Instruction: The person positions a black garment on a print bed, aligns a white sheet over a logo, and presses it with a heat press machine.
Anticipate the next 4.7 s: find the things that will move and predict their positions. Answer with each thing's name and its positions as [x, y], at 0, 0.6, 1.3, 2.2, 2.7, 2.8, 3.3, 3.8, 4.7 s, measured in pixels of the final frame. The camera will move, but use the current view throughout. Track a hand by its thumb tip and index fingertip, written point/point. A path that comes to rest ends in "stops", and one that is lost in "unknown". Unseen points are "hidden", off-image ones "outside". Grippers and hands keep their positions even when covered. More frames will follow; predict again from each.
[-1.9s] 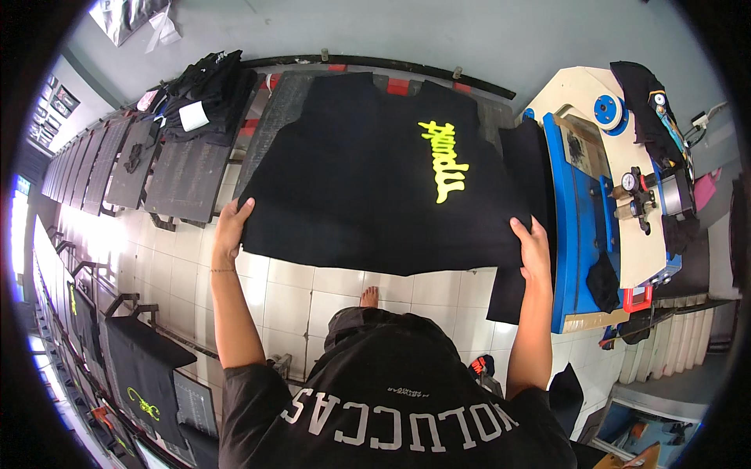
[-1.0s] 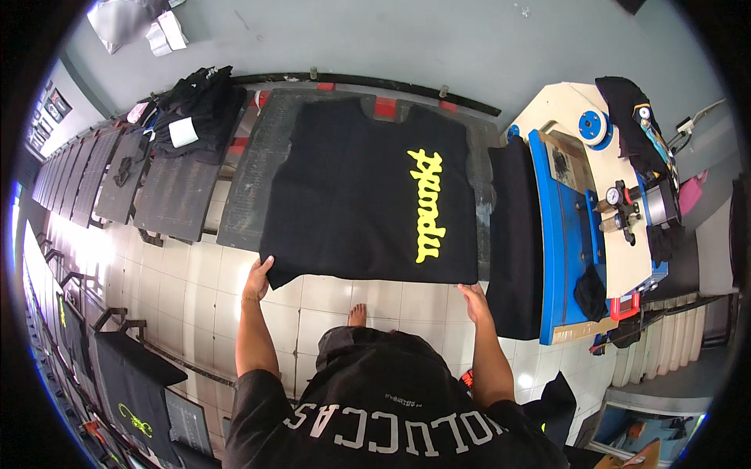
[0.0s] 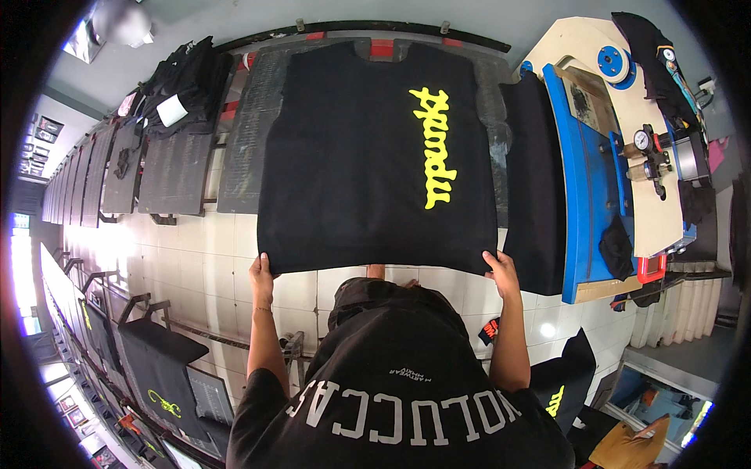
black shirt panel with neon logo: [378, 158] [382, 153] [378, 141] [361, 141] stops
black shirt panel with neon logo: [535, 188] [535, 188] [535, 188] [535, 188] [535, 188] [539, 186] [540, 190] [549, 185] [397, 20]
white paper sheet: hidden hidden hidden [566, 184] [566, 184] [566, 184] [567, 188] [592, 183] outside
blue and cream heat press head: [620, 174] [620, 174] [622, 176] [632, 178] [638, 181] [639, 183] [648, 185] stops
left hand: [263, 252]/[273, 253] [275, 254]/[277, 251] [264, 209]/[266, 214] [467, 259]/[462, 251] [457, 254]/[455, 254] [458, 252]/[455, 253] [476, 247]/[481, 247] [511, 221]/[516, 219] outside
right hand: [486, 252]/[482, 253] [491, 255]/[491, 256] [650, 263]/[645, 266] [661, 240]/[658, 244] [655, 236]/[659, 239] [655, 237]/[661, 239] [599, 253]/[593, 254] [633, 256]/[631, 252] outside

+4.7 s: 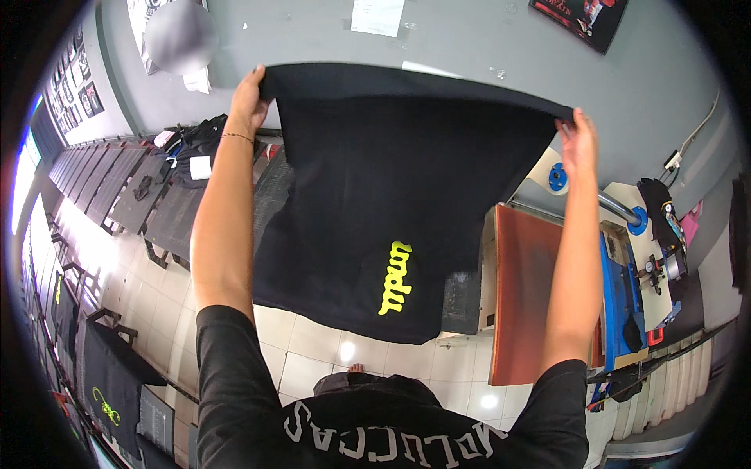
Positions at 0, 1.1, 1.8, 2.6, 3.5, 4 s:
black shirt panel with neon logo: [405, 147] [343, 258] [376, 262] stops
black shirt panel with neon logo: [540, 468] [540, 468] [540, 468] outside outside outside
white paper sheet: [428, 69] [384, 263] stops
left hand: [259, 67]/[268, 69] [241, 298]/[244, 309] [243, 292]/[241, 289] [492, 468]/[491, 468] outside outside
right hand: [579, 112]/[576, 115] [432, 362]/[436, 364] [432, 377]/[431, 379] outside outside outside

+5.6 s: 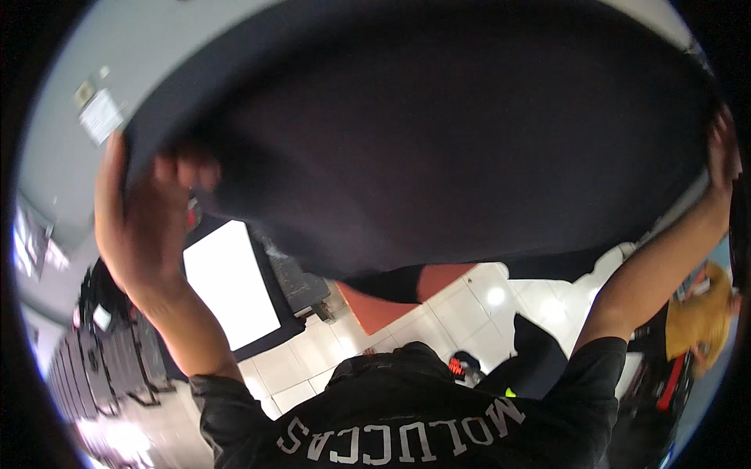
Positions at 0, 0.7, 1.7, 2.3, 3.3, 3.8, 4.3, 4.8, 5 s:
black shirt panel with neon logo: [422, 147] [320, 99] [359, 231] stops
white paper sheet: outside outside outside outside outside [275, 409] [389, 220] [387, 204] [387, 204]
left hand: [110, 152]/[149, 149] [112, 216]/[122, 201] [320, 350]/[325, 346] [339, 388]/[342, 384] outside [282, 345]/[279, 339] [366, 269]/[351, 250] [387, 286]/[372, 272] [389, 284]/[376, 270]

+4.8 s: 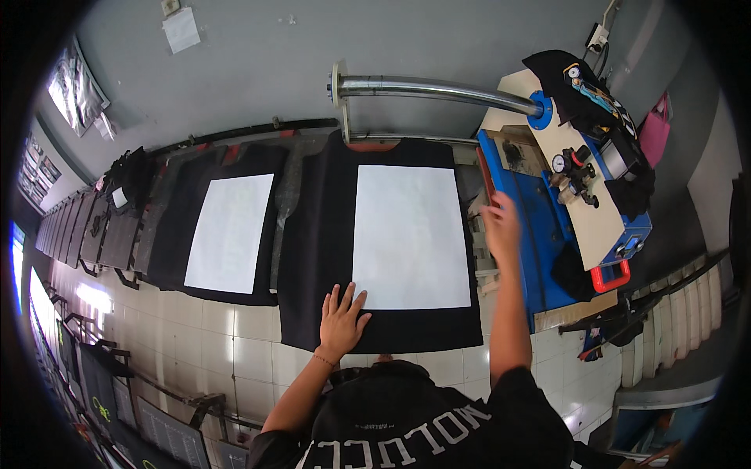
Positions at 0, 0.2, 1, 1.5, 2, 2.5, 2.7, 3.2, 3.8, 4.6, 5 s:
white paper sheet: [230, 233] [230, 233] [230, 233] [230, 233] [230, 233] [230, 233] [364, 224] [352, 234] [368, 218] [393, 160] [412, 97]
blue and cream heat press head: [563, 205] [563, 205] [573, 209] [579, 208] [579, 211] [573, 198] stops
left hand: [369, 313]/[364, 292] [372, 313]/[369, 292] [451, 309]/[446, 286] [597, 310]/[593, 270] [599, 306]/[596, 266] [347, 290]/[331, 291] [323, 281]/[307, 282] [330, 280]/[331, 277] [366, 287]/[345, 277] [373, 293]/[349, 281] [373, 292]/[351, 278]
right hand: [484, 208]/[496, 194] [631, 279]/[643, 277] [598, 282]/[607, 274] [630, 277]/[640, 258] [631, 274]/[642, 252] [634, 268]/[644, 248] [638, 272]/[647, 253] [397, 295]/[395, 277] [374, 265]/[385, 264] [423, 118]/[429, 118] [450, 43]/[455, 43]

